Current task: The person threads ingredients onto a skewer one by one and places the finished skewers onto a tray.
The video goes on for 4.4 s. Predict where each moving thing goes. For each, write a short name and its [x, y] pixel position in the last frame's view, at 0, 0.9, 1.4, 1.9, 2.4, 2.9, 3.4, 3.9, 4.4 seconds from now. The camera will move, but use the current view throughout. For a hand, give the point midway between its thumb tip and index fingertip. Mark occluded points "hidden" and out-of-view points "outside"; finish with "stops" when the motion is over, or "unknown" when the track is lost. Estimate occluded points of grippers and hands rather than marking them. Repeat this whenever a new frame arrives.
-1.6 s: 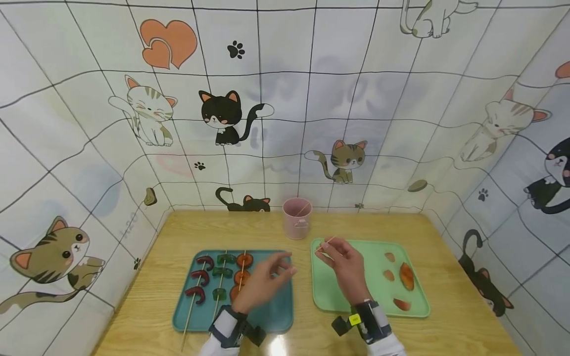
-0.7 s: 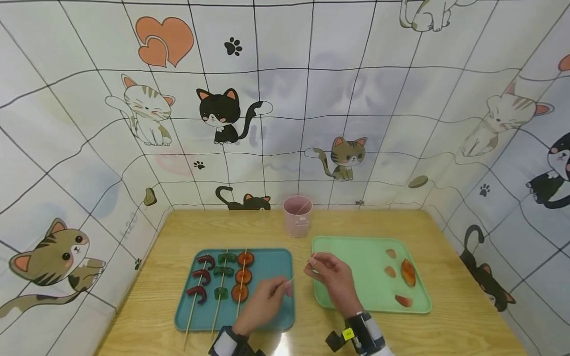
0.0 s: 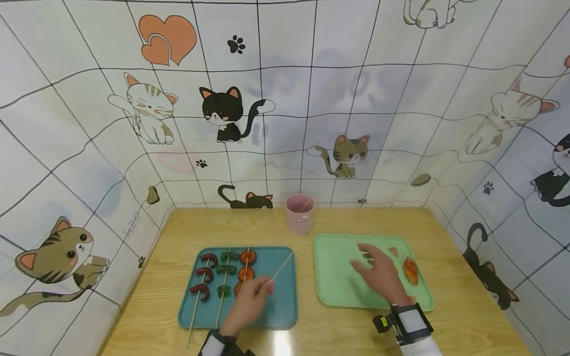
bamboo skewer: [269, 282] [267, 285] [269, 287] [277, 288] [286, 290] stops
small pink meat slice: hidden hidden [378, 260] [355, 250] [331, 251] [322, 254] [320, 258] [302, 281] [295, 286]
left hand: [276, 288] [273, 291] [275, 293] [282, 296] [290, 299] stops
right hand: [359, 254] [390, 270] [379, 259] [358, 248] [337, 250] [328, 255] [324, 258] [306, 280] [298, 288]

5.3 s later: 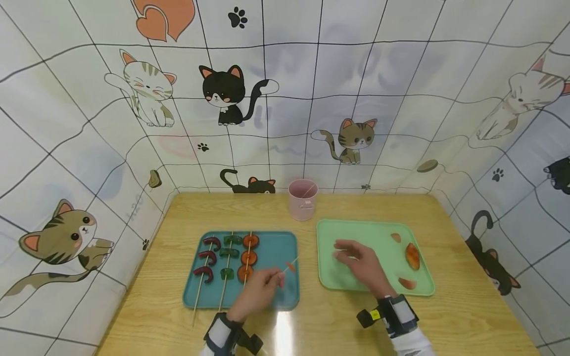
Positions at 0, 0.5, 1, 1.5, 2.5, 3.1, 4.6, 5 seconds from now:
small pink meat slice: [396, 237] [394, 238] [392, 238] [390, 238] [352, 235] [331, 244] [306, 265] [304, 264]
right hand: [339, 248] [386, 235] [394, 239] [391, 240] [355, 232] [335, 242] [309, 262] [323, 258]

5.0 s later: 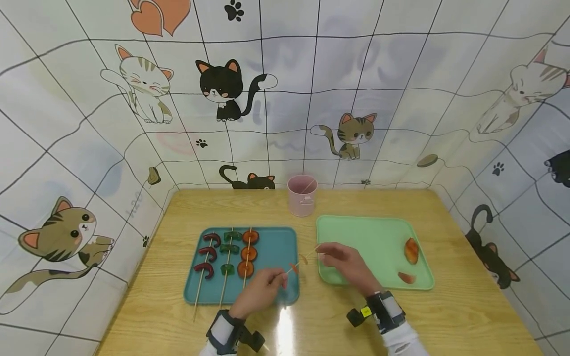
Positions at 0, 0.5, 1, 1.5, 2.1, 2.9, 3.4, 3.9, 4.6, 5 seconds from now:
bamboo skewer: [287, 273] [278, 272] [275, 271] [276, 271] [275, 271] [281, 272] stops
reddish meat slice: [406, 278] [405, 276] [404, 275] [403, 274] [395, 259] [349, 232] [326, 237] [317, 242] [306, 254] [305, 253]
right hand: [323, 254] [364, 252] [400, 269] [405, 276] [391, 258] [346, 233] [329, 235] [323, 241] [311, 254] [308, 253]

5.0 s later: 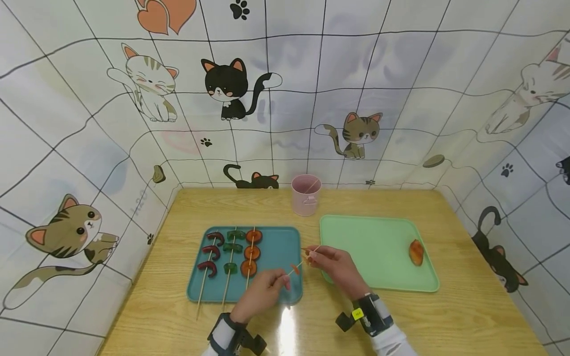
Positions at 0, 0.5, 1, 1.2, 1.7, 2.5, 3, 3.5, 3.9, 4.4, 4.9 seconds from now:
bamboo skewer: [289, 274] [284, 272] [269, 266] stops
small pink meat slice: [297, 269] [291, 266] [275, 256] stops
small pink meat slice: [305, 259] [298, 255] [278, 245] [280, 245] [276, 245] [270, 247] [275, 249] stops
reddish meat slice: [308, 253] [302, 250] [279, 239] [282, 240] [278, 240] [269, 242] [276, 243] stops
left hand: [292, 283] [289, 280] [278, 271] [278, 270] [277, 269] [276, 272] [278, 272] [279, 271] [277, 256] [293, 213] [302, 193]
right hand: [312, 253] [313, 251] [308, 259] [304, 261] [300, 263] [304, 266] [304, 267] [303, 266] [311, 248] [329, 201] [324, 183]

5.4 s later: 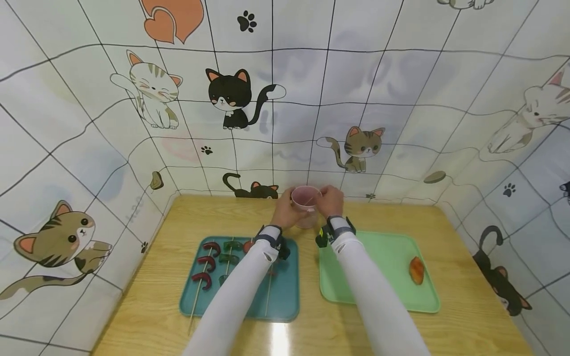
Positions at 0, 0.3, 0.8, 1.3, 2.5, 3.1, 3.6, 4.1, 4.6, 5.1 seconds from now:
bamboo skewer: [310, 198] [310, 198] [310, 196] [310, 197] [302, 244] [290, 265] [286, 269] [274, 272] [269, 268] [266, 269]
left hand: [306, 199] [307, 199] [306, 199] [306, 201] [305, 247] [294, 274] [290, 277] [282, 274] [278, 271] [276, 272]
right hand: [322, 192] [322, 191] [325, 185] [327, 182] [320, 229] [308, 249] [305, 251] [331, 243] [384, 247] [417, 271]

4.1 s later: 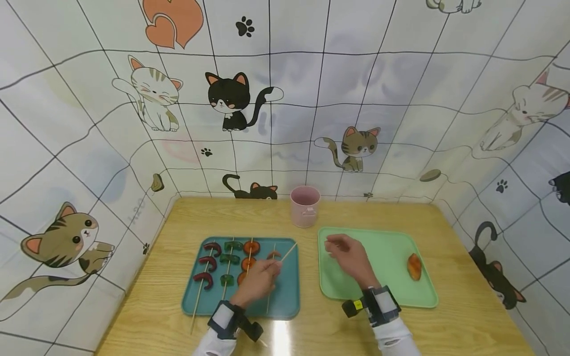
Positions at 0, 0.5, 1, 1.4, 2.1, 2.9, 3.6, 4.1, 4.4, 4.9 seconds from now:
bamboo skewer: [274, 270] [269, 266] [266, 267] [267, 269] [266, 270] [274, 274] [286, 278] stops
orange chicken wing: [414, 266] [412, 263] [409, 261] [408, 259] [400, 260] [361, 239] [331, 238] [321, 244] [318, 247] [316, 249]
left hand: [282, 271] [278, 269] [276, 270] [277, 271] [277, 272] [280, 277] [291, 283] stops
right hand: [330, 241] [382, 244] [414, 267] [413, 266] [404, 261] [367, 235] [335, 234] [325, 239] [322, 242] [319, 244]

